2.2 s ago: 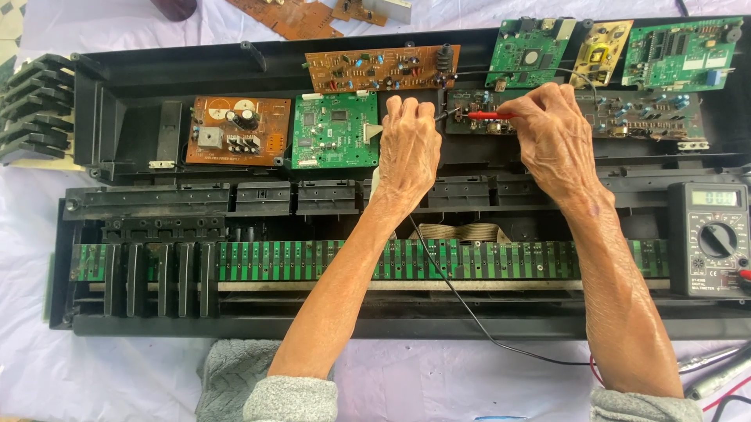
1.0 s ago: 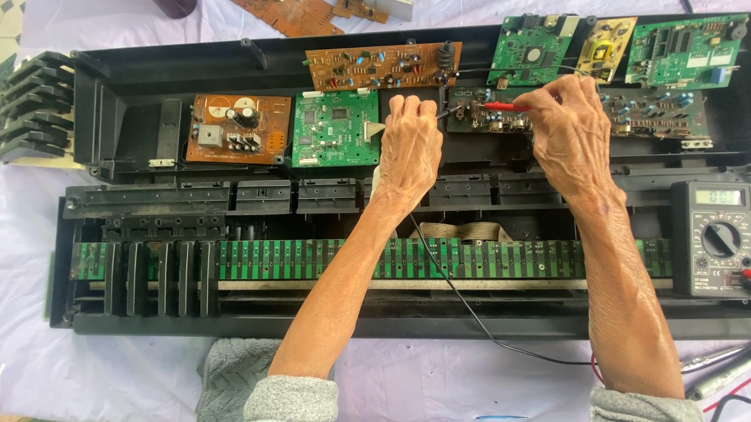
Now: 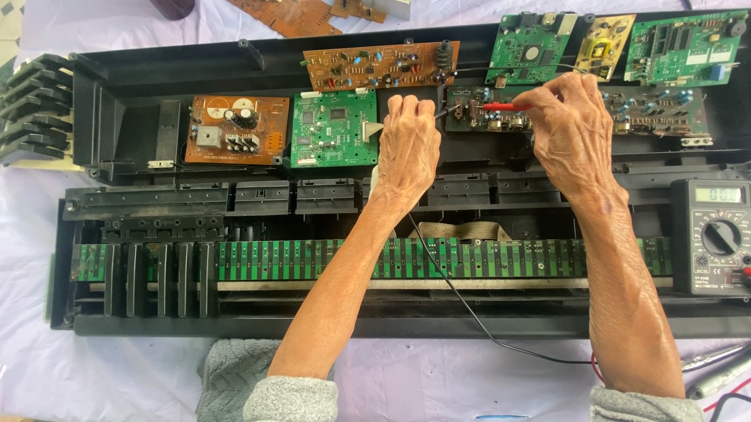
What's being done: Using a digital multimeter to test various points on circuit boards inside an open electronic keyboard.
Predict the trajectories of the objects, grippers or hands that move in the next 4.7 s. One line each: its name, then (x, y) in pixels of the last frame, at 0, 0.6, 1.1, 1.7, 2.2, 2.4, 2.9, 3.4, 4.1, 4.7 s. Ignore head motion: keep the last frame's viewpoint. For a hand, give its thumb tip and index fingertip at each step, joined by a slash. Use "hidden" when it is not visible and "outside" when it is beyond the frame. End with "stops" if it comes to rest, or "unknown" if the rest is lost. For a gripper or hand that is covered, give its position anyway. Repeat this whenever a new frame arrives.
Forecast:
red multimeter probe: (505, 107) (502, 110) (505, 106) (506, 112) (504, 114) (506, 115) (509, 117) (536, 104) (524, 114) (525, 111)
right hand: (525, 104)/(518, 100) (523, 107)/(517, 103) (528, 104)/(519, 95) (531, 105)/(519, 102) (531, 112)/(520, 115) (524, 115)/(520, 118) (523, 116)/(523, 116) (553, 106)/(552, 102) (542, 113)/(539, 112) (545, 109)/(540, 107)

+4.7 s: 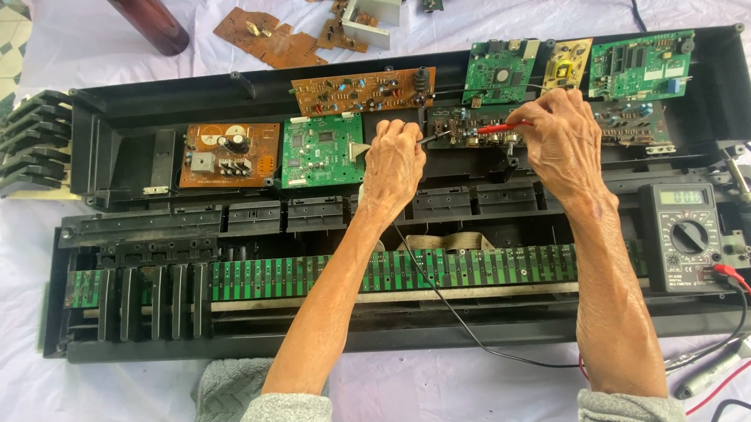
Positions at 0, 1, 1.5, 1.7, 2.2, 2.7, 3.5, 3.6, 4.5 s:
red multimeter probe: (499, 128) (543, 116) (472, 133) (449, 139) (403, 150) (335, 150) (338, 151) stops
black multimeter probe: (427, 140) (423, 131) (384, 132) (375, 146) (270, 164) (283, 176) (288, 180) stops
left hand: (413, 152)/(417, 145) (413, 139)/(418, 133) (386, 141)/(387, 130) (377, 159)/(374, 149) (277, 181)/(265, 176) (272, 189)/(274, 184) (279, 188)/(277, 188) stops
right hand: (517, 126)/(512, 124) (556, 138)/(555, 118) unknown

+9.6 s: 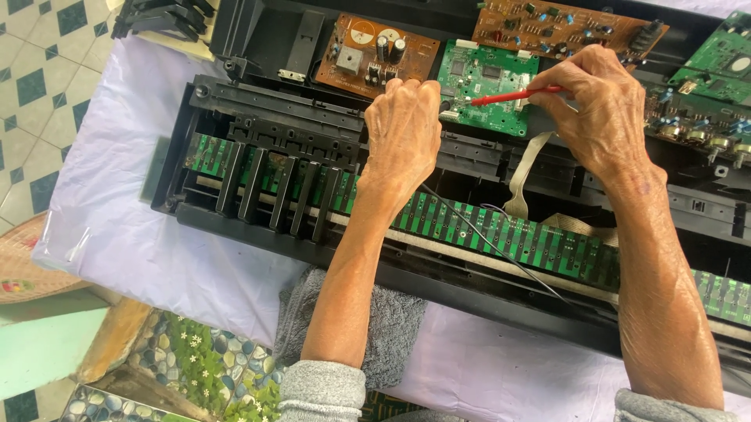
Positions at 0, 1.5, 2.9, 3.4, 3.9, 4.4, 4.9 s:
red multimeter probe: (506, 97) (503, 101) (517, 87) (534, 73) (554, 73) (569, 70) (569, 71)
black multimeter probe: (444, 107) (441, 112) (449, 100) (447, 90) (450, 87) stops
left hand: (431, 119)/(429, 110) (427, 127)/(426, 119) (432, 112)/(434, 104) (428, 105)/(434, 100) stops
right hand: (534, 92)/(534, 84) (528, 100)/(530, 89) (539, 89)/(546, 81) (556, 79)/(570, 73) (572, 72)/(580, 63) (586, 69)/(597, 57) (585, 70)/(596, 59)

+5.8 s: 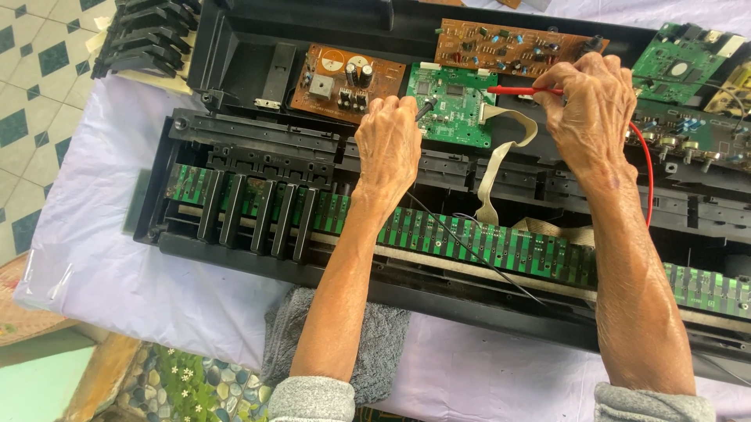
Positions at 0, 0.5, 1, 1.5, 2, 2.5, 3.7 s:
red multimeter probe: (519, 90) (515, 92) (511, 93) (507, 93) (548, 63) (562, 60) (591, 50)
black multimeter probe: (424, 110) (426, 111) (429, 110) (474, 84) (471, 76) (476, 85) (480, 60)
left hand: (405, 123)/(410, 120) (405, 124)/(412, 121) (407, 122)/(417, 120) (445, 98)/(456, 99) (457, 89)/(458, 84) (461, 97)/(460, 94) (465, 78)/(468, 73)
right hand: (535, 93)/(542, 84) (531, 97)/(535, 87) (530, 98)/(534, 87) (527, 96)/(533, 87) (568, 73)/(574, 65) (580, 69)/(588, 61) (615, 65)/(618, 59)

